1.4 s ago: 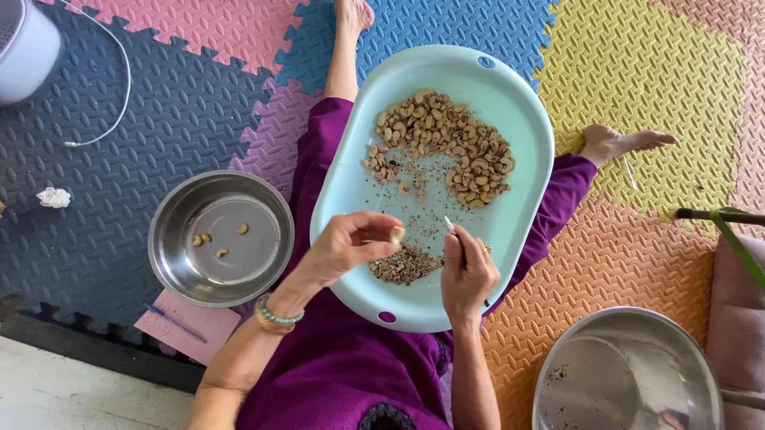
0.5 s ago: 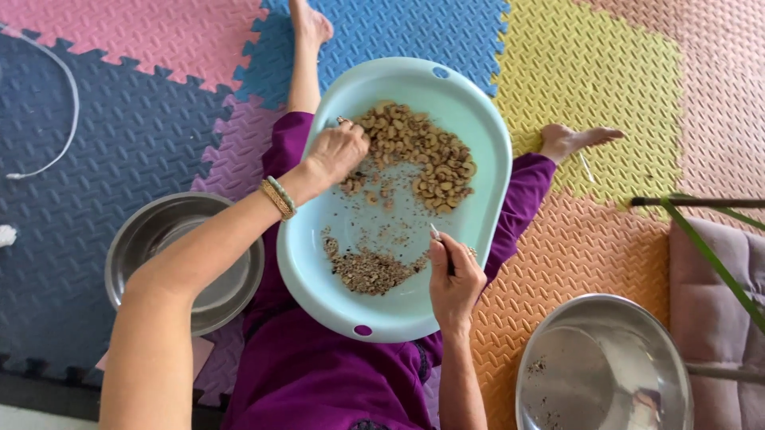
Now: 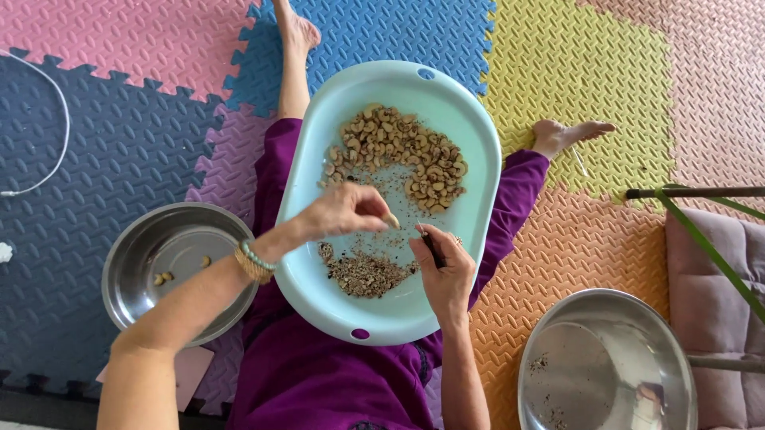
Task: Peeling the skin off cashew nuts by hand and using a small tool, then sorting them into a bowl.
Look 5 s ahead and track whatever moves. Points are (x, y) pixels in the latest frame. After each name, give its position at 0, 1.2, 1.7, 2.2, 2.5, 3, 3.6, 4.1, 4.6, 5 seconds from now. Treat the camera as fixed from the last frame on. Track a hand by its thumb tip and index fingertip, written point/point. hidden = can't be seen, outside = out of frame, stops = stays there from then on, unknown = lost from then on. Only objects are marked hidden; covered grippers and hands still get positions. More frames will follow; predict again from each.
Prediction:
small peeling knife: (430, 245) (423, 260) (415, 276) (412, 273) (423, 262) (409, 274) stops
cashew nut: (391, 221) (393, 251) (387, 242) (382, 241) (379, 248) (378, 243) (374, 244) (371, 242) (364, 243) (373, 244)
left hand: (385, 229)/(389, 220) (384, 258)/(392, 243) (380, 252)/(383, 235) (375, 253)/(377, 236) (375, 261)/(378, 247) (375, 260)/(372, 241) (368, 260)/(366, 244) (367, 262)/(365, 244) (364, 257)/(356, 249) (372, 258)/(370, 235)
right hand: (415, 240)/(419, 228) (408, 256)/(407, 236) (398, 265)/(394, 256) (393, 260)/(391, 251) (412, 253)/(410, 245) (389, 263)/(385, 254) (386, 258)/(383, 251) (386, 263)/(385, 254) (384, 261)/(383, 252) (387, 254)/(380, 249)

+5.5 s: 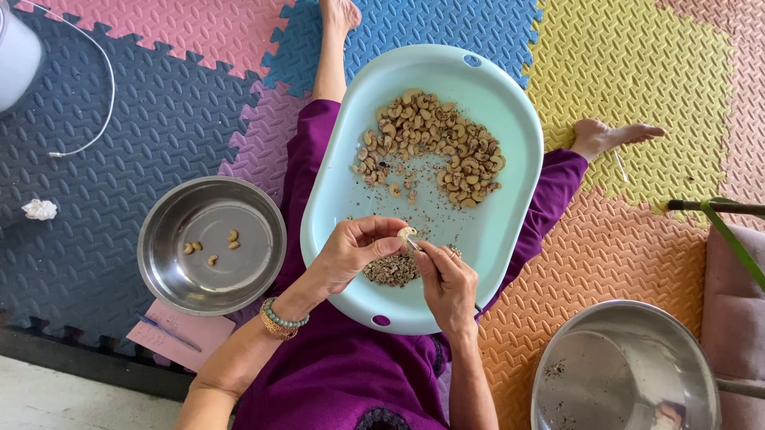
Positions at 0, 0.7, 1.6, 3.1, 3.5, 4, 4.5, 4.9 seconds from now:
small peeling knife: (436, 266) (437, 257) (429, 264) (428, 262) (439, 244) (430, 266) stops
left hand: (399, 242)/(402, 226) (407, 261)/(408, 244) (404, 247)/(402, 231) (395, 245)/(395, 234) (391, 245)/(393, 231) (396, 243)/(398, 224) (397, 251)/(399, 229) (396, 252)/(395, 231)
right hand: (421, 252)/(414, 245) (425, 246)/(420, 237) (415, 252)/(410, 245) (412, 246)/(407, 240) (430, 232)/(426, 228) (411, 250)/(404, 246) (411, 255)/(406, 252) (410, 253)/(408, 244)

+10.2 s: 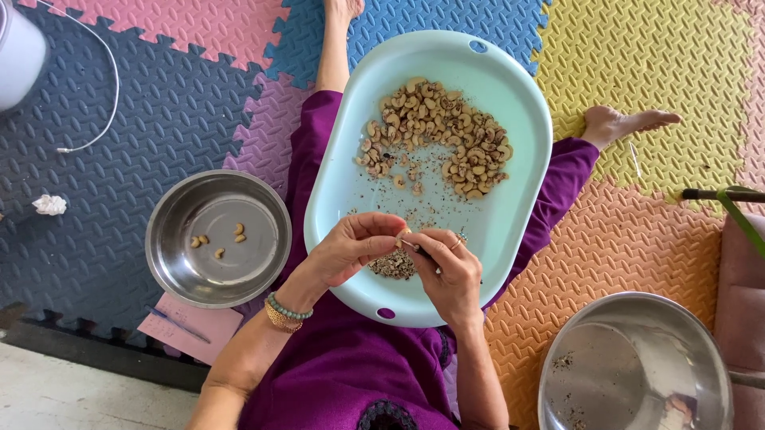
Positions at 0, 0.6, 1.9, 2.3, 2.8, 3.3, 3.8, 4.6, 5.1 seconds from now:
right hand: (411, 243)/(407, 236) (419, 258)/(408, 245) (414, 251)/(407, 243) (413, 249)/(406, 240) (414, 246)/(409, 233) (410, 244)/(405, 233) (421, 246)/(412, 233) (413, 252)/(404, 240) (412, 245)/(407, 232)

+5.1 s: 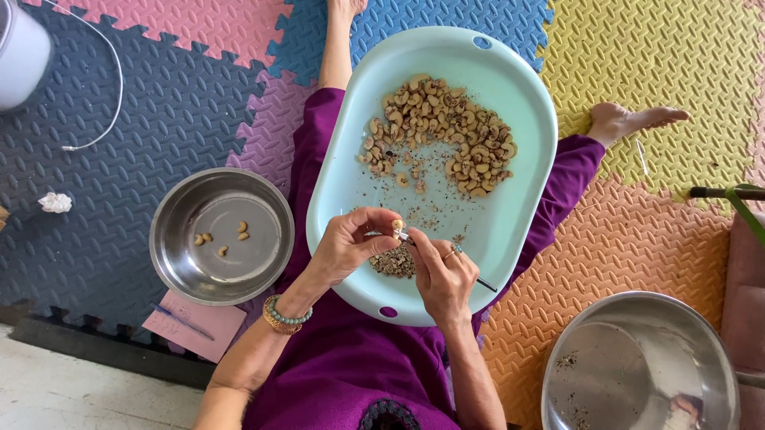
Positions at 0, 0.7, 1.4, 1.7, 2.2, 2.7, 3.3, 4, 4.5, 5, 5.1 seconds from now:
left hand: (398, 246)/(398, 219) (396, 243)/(395, 216) (398, 241)/(397, 217) (395, 238)/(396, 215) (388, 231)/(394, 213) (388, 230)/(394, 212) (404, 244)/(404, 219) (402, 238)/(405, 222) (395, 227)/(402, 213) stops

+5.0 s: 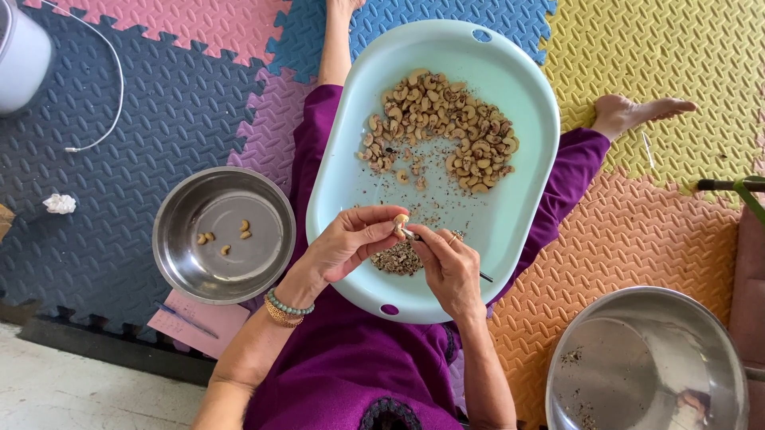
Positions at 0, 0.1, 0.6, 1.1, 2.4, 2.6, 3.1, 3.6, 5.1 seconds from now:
left hand: (389, 224)/(400, 210) (391, 226)/(401, 212) (391, 227)/(401, 214) (386, 229)/(397, 216) (404, 234)/(407, 223) (405, 234)/(411, 221) (405, 241)/(411, 222) (399, 240)/(406, 217) (393, 241)/(395, 221)
right hand: (418, 241)/(410, 226) (417, 240)/(409, 226) (416, 235)/(412, 222) (428, 229)/(428, 215) (412, 240)/(416, 231) (412, 239)/(421, 225) (418, 238)/(420, 229) (423, 245)/(414, 234) (413, 241)/(411, 231)

